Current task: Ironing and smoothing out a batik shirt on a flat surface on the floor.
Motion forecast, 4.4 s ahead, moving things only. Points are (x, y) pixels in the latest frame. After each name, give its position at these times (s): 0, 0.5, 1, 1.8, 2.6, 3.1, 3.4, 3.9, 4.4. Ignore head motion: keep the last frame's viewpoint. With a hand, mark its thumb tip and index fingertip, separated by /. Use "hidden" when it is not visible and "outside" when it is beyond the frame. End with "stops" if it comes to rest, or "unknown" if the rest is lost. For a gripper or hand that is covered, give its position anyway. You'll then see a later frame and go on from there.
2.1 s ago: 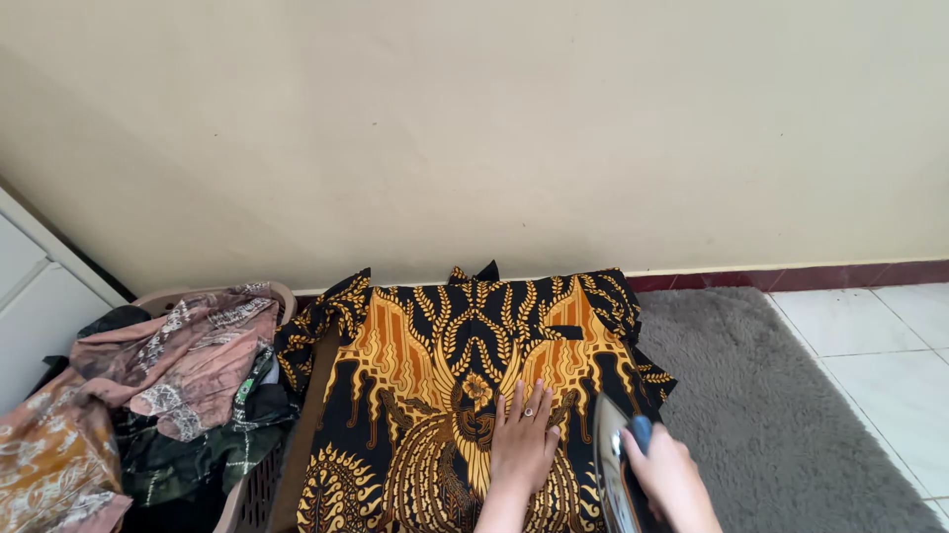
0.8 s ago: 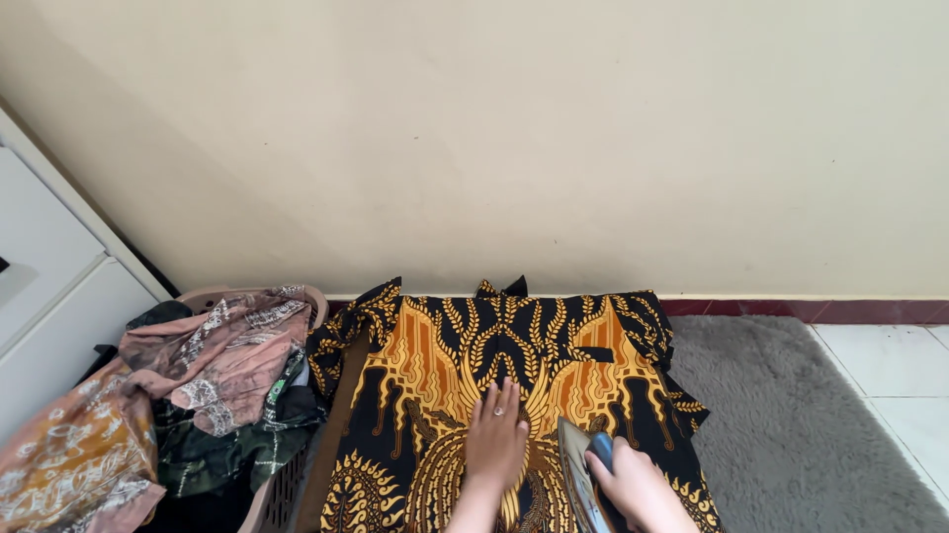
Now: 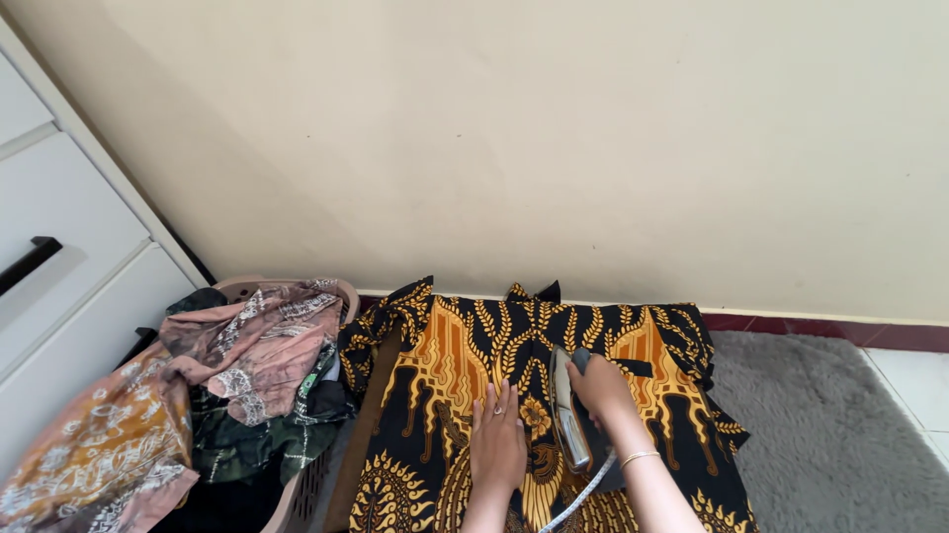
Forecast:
silver clothes iron with dark handle: (575, 410) (577, 463) (563, 461) (540, 432) (550, 463) (515, 426) (489, 401) (474, 448) (462, 461)
left hand: (516, 414)/(511, 386) (514, 418)/(510, 387) (505, 418)/(507, 386) (493, 419)/(489, 384) (432, 420)/(435, 387) (429, 420)/(430, 388) (427, 418)/(424, 386) (426, 421)/(421, 390) (404, 423)/(408, 396)
right hand: (568, 363)/(585, 382) (572, 424)/(593, 436) (563, 419)/(583, 431) (532, 389)/(555, 403) (550, 444)/(572, 449) (499, 383)/(519, 395) (479, 357)/(497, 374) (468, 413)/(487, 421) (456, 430)/(478, 440)

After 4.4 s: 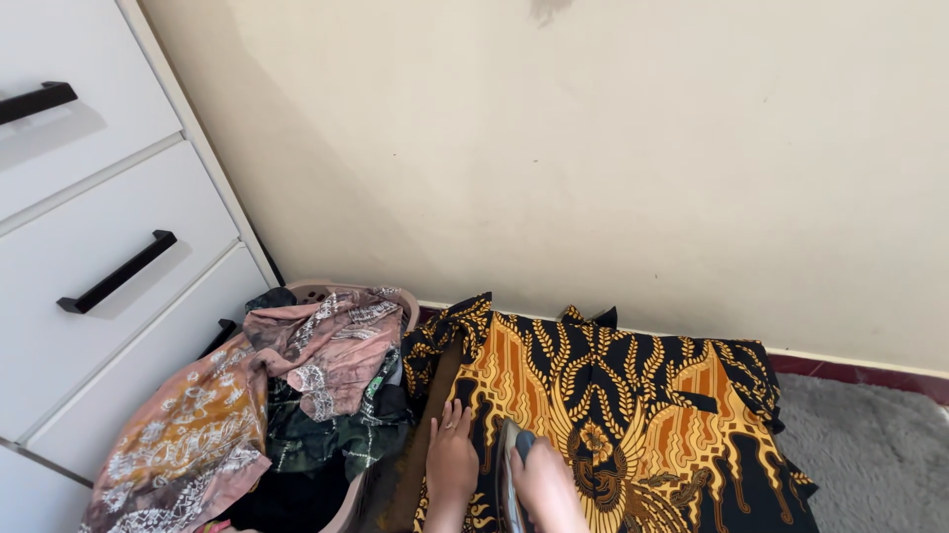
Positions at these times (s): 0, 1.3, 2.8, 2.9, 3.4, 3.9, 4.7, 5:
silver clothes iron with dark handle: (517, 480) (500, 477) (480, 450) (483, 462) (477, 495) (478, 463) (477, 493) (473, 492)
left hand: (461, 434)/(465, 408) (448, 442)/(457, 406) (438, 436)/(429, 418) (437, 436)/(428, 416) (427, 437)/(427, 417) (428, 439)/(432, 413) (432, 422)/(430, 410) (430, 415)/(429, 407)
right hand: (513, 448)/(533, 460) (494, 446)/(515, 455) (470, 408)/(489, 414) (471, 423)/(492, 427) (477, 487)/(502, 483) (463, 418)/(484, 422) (477, 481)/(497, 481) (470, 475)/(494, 471)

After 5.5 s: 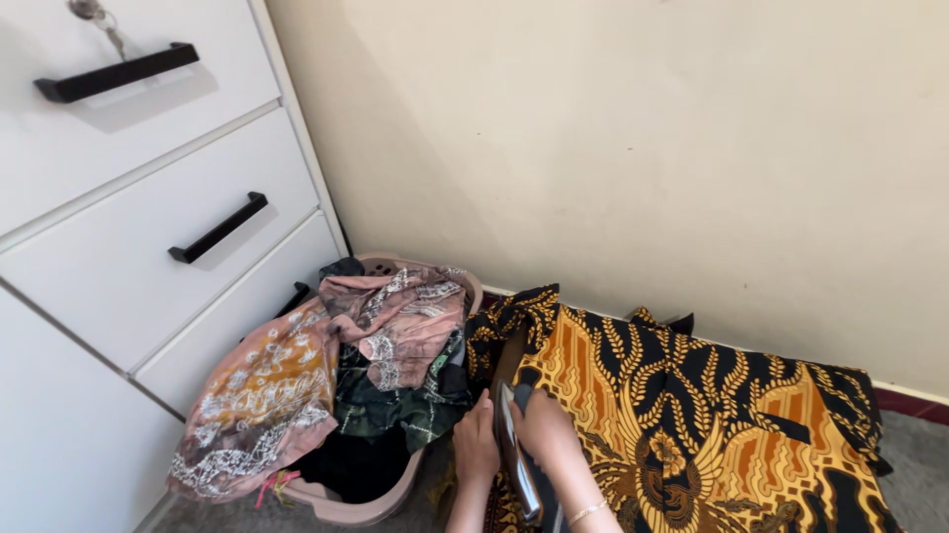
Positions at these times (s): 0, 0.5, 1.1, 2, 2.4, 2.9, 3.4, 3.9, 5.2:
silver clothes iron with dark handle: (523, 450) (528, 467) (535, 487) (524, 463) (539, 486) (518, 465) (520, 462) (555, 488) (562, 484)
left hand: (485, 399)/(485, 391) (483, 399)/(486, 391) (480, 399)/(486, 390) (476, 398)/(483, 388) (478, 397)/(484, 386) (476, 397)/(485, 387) (474, 396)/(479, 386) (474, 397)/(480, 386) (498, 417)/(509, 400)
right hand: (511, 401)/(532, 411) (518, 421)/(542, 434) (531, 461)/(557, 470) (518, 420)/(542, 436) (540, 470)/(563, 471) (511, 424)/(536, 434) (510, 415)/(535, 429) (554, 463)/(577, 468) (566, 476)/(593, 478)

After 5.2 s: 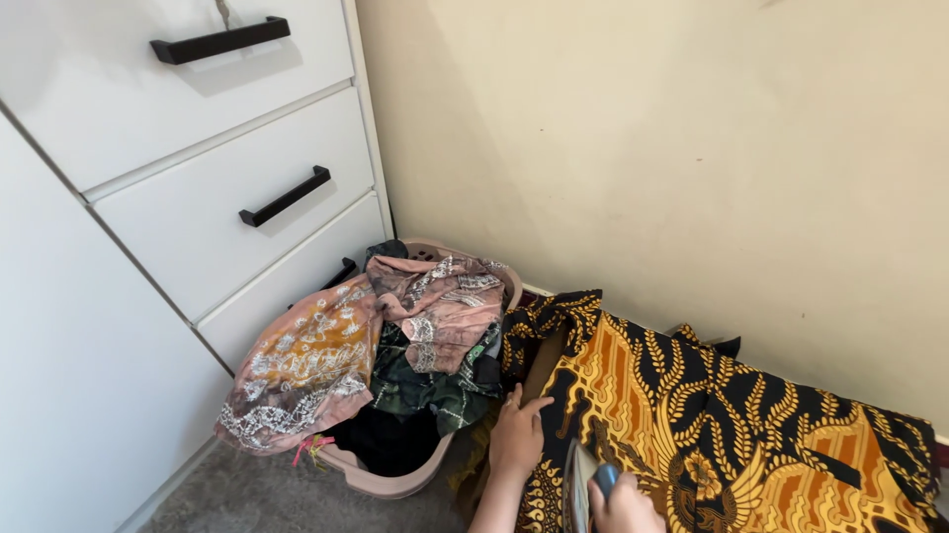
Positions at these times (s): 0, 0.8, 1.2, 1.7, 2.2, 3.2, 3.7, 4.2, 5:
silver clothes iron with dark handle: (590, 490) (590, 470) (588, 451) (615, 506) (609, 493) (644, 482) (631, 460) (655, 412) (792, 486)
left hand: (536, 413)/(548, 399) (535, 414)/(550, 398) (534, 413)/(550, 398) (537, 412)/(550, 397) (544, 411)/(550, 396) (547, 411)/(555, 389) (548, 404)/(552, 378) (572, 407)/(566, 371) (570, 398)/(562, 363)
right hand: (596, 483)/(623, 489) (591, 432)/(613, 452) (589, 403)/(612, 420) (616, 498)/(646, 509) (610, 458)/(631, 481) (636, 435)/(664, 449) (625, 411)/(642, 421) (657, 369)/(672, 381) (797, 428)/(810, 463)

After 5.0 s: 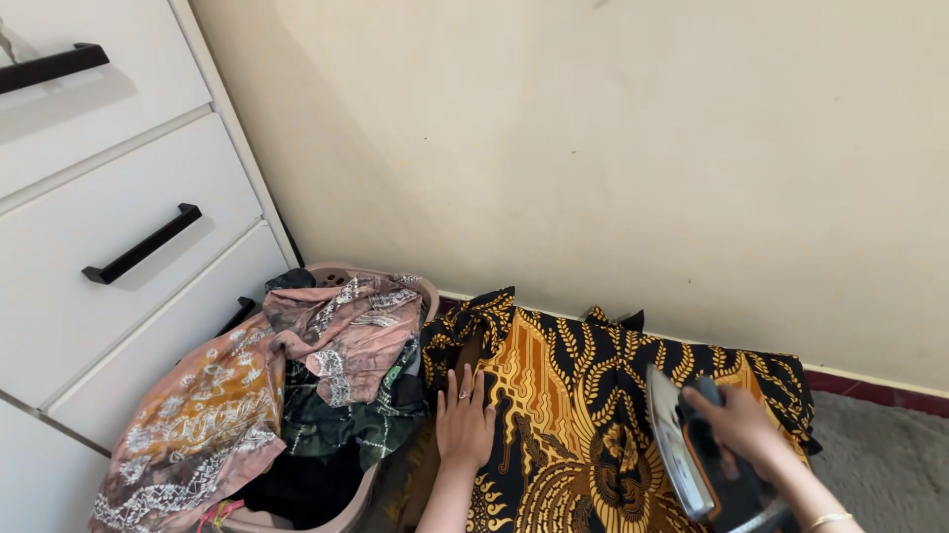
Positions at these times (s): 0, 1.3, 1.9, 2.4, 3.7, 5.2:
silver clothes iron with dark handle: (691, 443) (632, 490) (635, 440) (622, 477) (564, 491) (546, 461)
left hand: (489, 404)/(478, 370) (490, 403)/(478, 368) (489, 403)/(477, 368) (482, 399)/(477, 374) (465, 400)/(476, 383) (458, 401)/(466, 395)
right hand: (688, 389)/(703, 418) (620, 478)/(627, 462) (618, 405)/(637, 399) (604, 461)/(606, 445) (559, 487)/(558, 470) (529, 438)/(538, 425)

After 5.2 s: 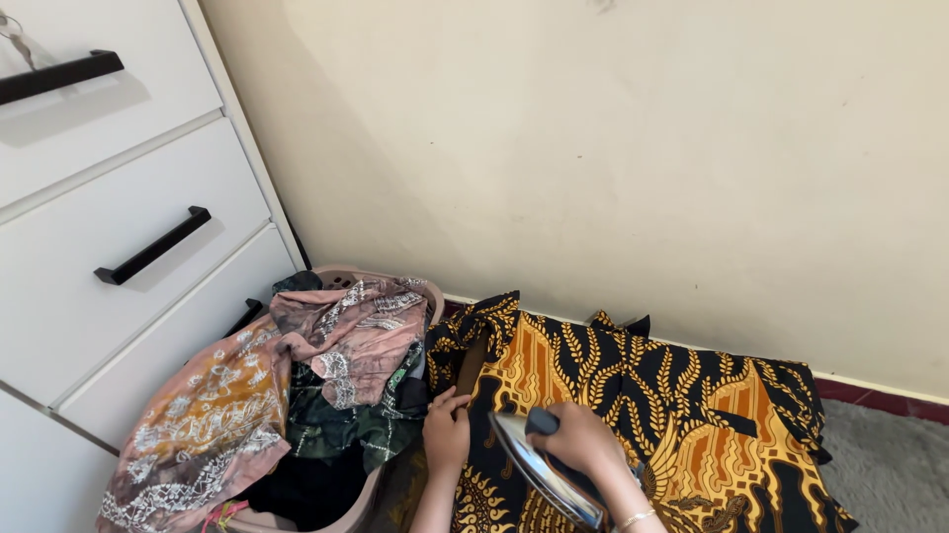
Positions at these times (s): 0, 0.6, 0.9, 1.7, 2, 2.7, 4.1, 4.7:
silver clothes iron with dark handle: (547, 468) (541, 473) (533, 490) (543, 432) (534, 448) (537, 448) (529, 491) (551, 418)
left hand: (460, 405)/(468, 399) (459, 431)/(466, 398) (439, 414)/(439, 393) (461, 429)/(449, 398) (449, 425)/(443, 396) (445, 413)/(440, 396) (439, 413)/(442, 394) (476, 420)/(482, 395)
right hand: (531, 444)/(540, 431) (527, 449)/(536, 435) (522, 485)/(523, 467) (529, 397)/(548, 391) (518, 421)/(527, 412) (520, 420)/(532, 409) (518, 484)/(531, 465) (536, 386)/(555, 381)

